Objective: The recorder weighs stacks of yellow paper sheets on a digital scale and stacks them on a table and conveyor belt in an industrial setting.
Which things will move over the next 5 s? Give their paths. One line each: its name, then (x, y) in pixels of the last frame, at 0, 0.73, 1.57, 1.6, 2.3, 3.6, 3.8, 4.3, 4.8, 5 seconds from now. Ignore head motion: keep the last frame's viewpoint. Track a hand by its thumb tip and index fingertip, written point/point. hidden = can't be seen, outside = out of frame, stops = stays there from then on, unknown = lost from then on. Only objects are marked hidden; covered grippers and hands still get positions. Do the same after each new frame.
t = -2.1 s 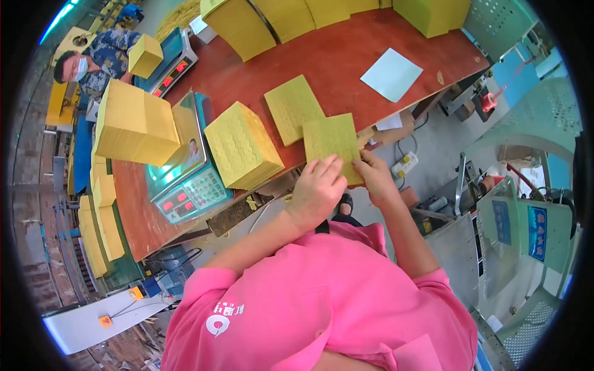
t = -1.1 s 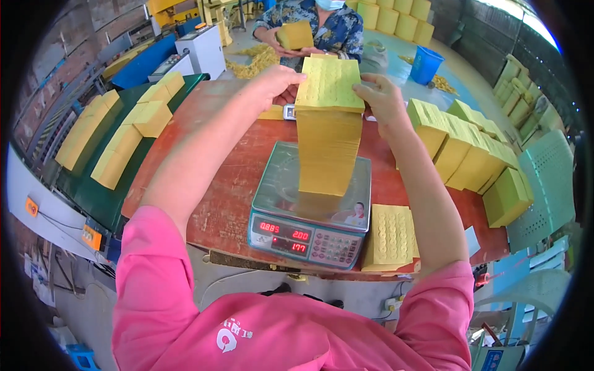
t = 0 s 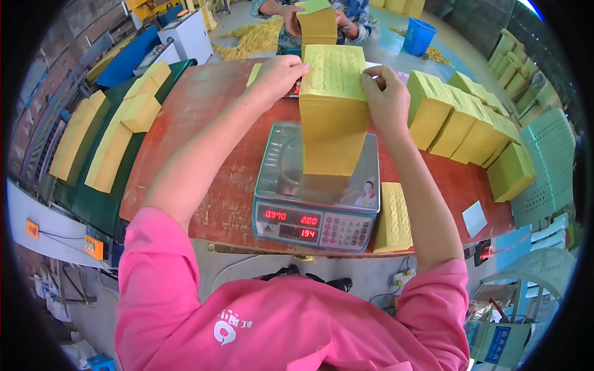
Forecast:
tall yellow paper stack: (334, 130) (334, 130) (334, 130) (334, 130) (334, 130) (334, 130) (334, 130) (334, 130) (314, 116) (313, 141)
thin bunch of yellow sheets: (334, 72) hidden hidden hidden (337, 68) (400, 216) (400, 216) hidden hidden hidden
loose yellow paper sheet: (432, 211) (432, 211) (432, 211) (432, 211) (432, 211) (432, 212) (422, 210) (404, 212) stops
left hand: (309, 67)/(302, 81) (210, 184)/(214, 193) (235, 145)/(239, 155) (238, 136)/(242, 145) (326, 89)/(327, 83) (409, 248)/(418, 236) (372, 246)/(377, 236) (243, 162)/(241, 150) (321, 70)/(321, 82) (303, 99)/(307, 113)
right hand: (367, 81)/(369, 77) (396, 200)/(391, 193) (383, 187)/(378, 181) (384, 179)/(378, 174) (367, 189)/(361, 185) (439, 220)/(435, 208) (431, 215)/(428, 203) (438, 191)/(440, 174) (356, 109)/(344, 109) (354, 163)/(356, 151)

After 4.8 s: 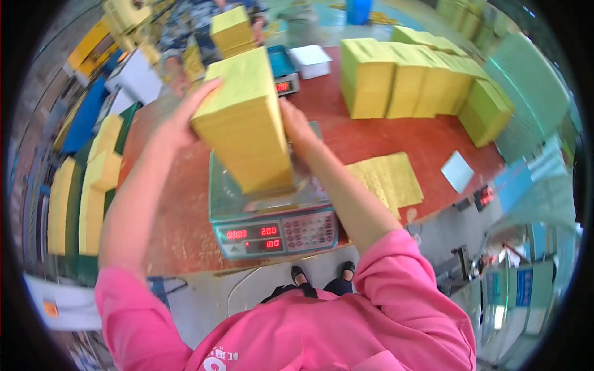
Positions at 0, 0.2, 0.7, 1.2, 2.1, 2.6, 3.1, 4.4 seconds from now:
tall yellow paper stack: (246, 121) (243, 150) (253, 163) (427, 113) (467, 112) (476, 111) stops
left hand: (227, 76)/(239, 86) (213, 114)/(229, 124) (197, 129)/(214, 135) (399, 86)/(403, 92) (470, 96)/(464, 103) (480, 97)/(467, 105) (488, 99)/(472, 105) (111, 275)/(119, 272)
right hand: (290, 98)/(281, 101) (296, 157)/(299, 142) (290, 219)/(274, 219) (454, 150)/(440, 147) (479, 147)/(471, 143) (477, 151)/(478, 150) (471, 159)/(476, 151) (169, 274)/(165, 278)

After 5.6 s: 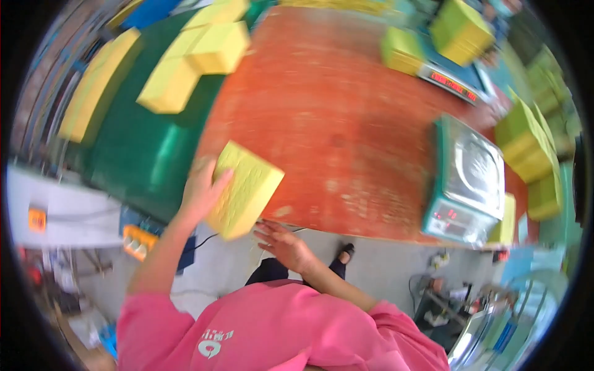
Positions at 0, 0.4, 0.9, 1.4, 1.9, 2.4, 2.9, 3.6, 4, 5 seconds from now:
yellow paper stack: (243, 190) (442, 214) (498, 158) (497, 181) stops
yellow paper stack: (221, 48) (221, 48) (221, 48) (221, 48) (224, 53) (338, 146) (350, 213) (332, 221) (505, 144) (507, 136)
left hand: (230, 170)/(221, 167) (387, 200)/(391, 186) (469, 159)/(473, 160) (239, 50)/(211, 47) (219, 43)/(214, 46) (333, 137)/(352, 127) (314, 232)/(302, 222) (319, 251)/(320, 232) (490, 155)/(481, 128) (521, 123)/(497, 119)
right hand: (276, 233)/(263, 221) (447, 272)/(453, 230) (502, 175)/(510, 156) (476, 185)/(483, 155) (335, 212)/(331, 200) (374, 155)/(378, 129) (366, 222)/(378, 188) (385, 240)/(388, 218) (515, 186)/(506, 167) (511, 163)/(504, 151)

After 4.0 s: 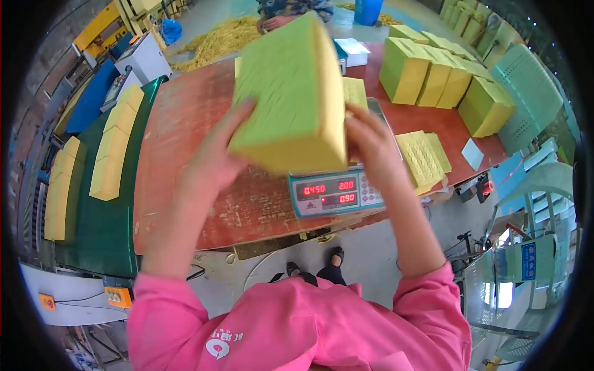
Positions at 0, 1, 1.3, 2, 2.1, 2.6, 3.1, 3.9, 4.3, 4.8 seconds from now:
yellow paper stack: (355, 95) (355, 95) (355, 95) (355, 95) (355, 95) (355, 95) (355, 95) (355, 120) (381, 146) (385, 157)
yellow paper stack: (290, 97) (341, 82) (347, 82) (347, 82) (347, 82) (347, 82) (347, 82) (326, 77) (337, 117) (340, 117)
left hand: (247, 124)/(254, 105) (327, 60)/(323, 76) (292, 75)/(306, 81) (269, 129)/(281, 126) (245, 174)/(258, 177) (242, 234)/(252, 236) (248, 224)/(257, 227) (329, 49)/(330, 63) (339, 87)/(335, 102) (330, 88)/(328, 100)
right hand: (349, 123)/(340, 112) (375, 103)/(364, 98) (388, 96)/(382, 91) (403, 145)/(388, 143) (405, 186)/(392, 186) (368, 243)/(360, 241) (358, 254)/(349, 252) (357, 81)/(345, 81) (377, 127)/(365, 120) (374, 179)/(355, 177)

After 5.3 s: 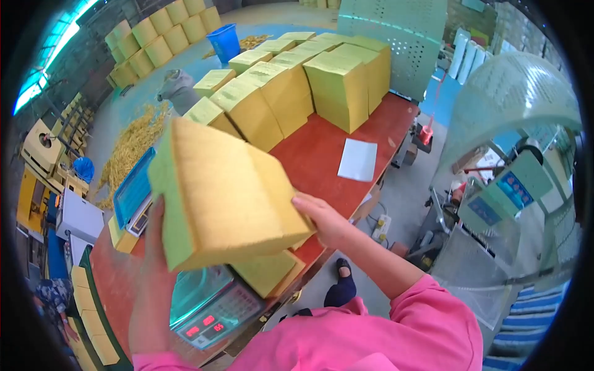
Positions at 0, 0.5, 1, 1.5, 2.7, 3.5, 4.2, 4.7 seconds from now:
yellow paper stack: (269, 204) (323, 136) (337, 128) (339, 125) hidden hidden hidden hidden
yellow paper stack: (204, 193) (287, 113) (313, 96) (318, 92) hidden hidden hidden hidden
white paper sheet: (357, 160) (357, 160) (359, 157) (369, 166) hidden hidden hidden hidden
left hand: (157, 199)/(179, 187) (278, 109)/(284, 115) (308, 91)/(307, 104) (314, 89)/(311, 101) outside (103, 370)/(107, 367) (101, 350)/(103, 350) (90, 333)/(97, 331)
right hand: (294, 199)/(282, 199) (337, 128)/(330, 135) (365, 185)/(364, 165) (386, 190)/(373, 177) (229, 366)/(222, 369) (171, 365)/(162, 361) (179, 368)/(169, 362) (178, 368)/(170, 362)

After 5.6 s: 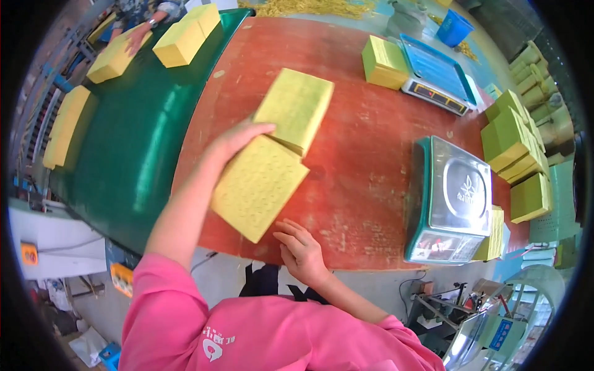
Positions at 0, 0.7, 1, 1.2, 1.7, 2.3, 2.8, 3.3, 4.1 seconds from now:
yellow paper stack: (259, 187) (349, 228) (345, 212) (344, 211) (327, 264) (307, 233) (304, 207) (302, 211) (304, 222)
yellow paper stack: (295, 109) (376, 156) stops
left hand: (275, 126)/(279, 117) (374, 272)/(386, 231) (369, 246)/(367, 207) (363, 244)/(362, 203) (330, 290)/(318, 243) (285, 242)/(287, 220) (279, 255)/(258, 212) (275, 258)/(262, 222) (274, 256)/(268, 228)
right hand: (288, 246)/(281, 237) (355, 272)/(334, 267) (341, 278)/(324, 267) (342, 272)/(321, 263) (354, 292)/(344, 278) (348, 245)/(347, 228) (323, 262)/(342, 210) (319, 255)/(337, 209) (321, 261)/(334, 217)

